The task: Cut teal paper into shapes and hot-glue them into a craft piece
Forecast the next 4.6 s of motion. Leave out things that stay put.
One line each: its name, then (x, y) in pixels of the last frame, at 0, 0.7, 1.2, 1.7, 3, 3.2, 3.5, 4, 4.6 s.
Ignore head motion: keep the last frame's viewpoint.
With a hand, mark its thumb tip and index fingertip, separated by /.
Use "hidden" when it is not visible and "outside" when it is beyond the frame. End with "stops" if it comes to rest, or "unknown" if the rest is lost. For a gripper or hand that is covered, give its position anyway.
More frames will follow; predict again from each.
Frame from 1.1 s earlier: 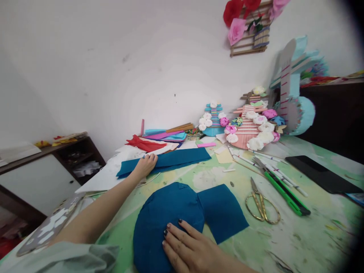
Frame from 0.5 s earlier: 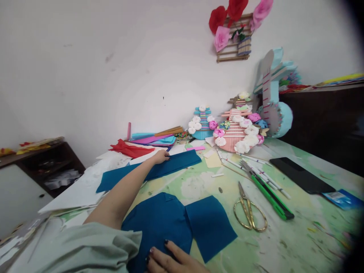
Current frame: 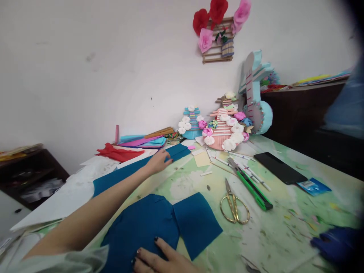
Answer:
long teal paper strip: (141, 165) (95, 198) stops
teal paper-covered paddle shape with flap: (154, 229) (148, 230) (160, 159) (183, 180) (167, 164) (165, 163) (158, 172) stops
left hand: (172, 162)/(170, 159) (164, 182)/(153, 186) (146, 150)/(145, 153) (170, 214)/(183, 207) (171, 210)/(172, 194) (170, 210)/(170, 192) (158, 193)/(164, 186) (165, 201)/(166, 189) (161, 197)/(167, 190)

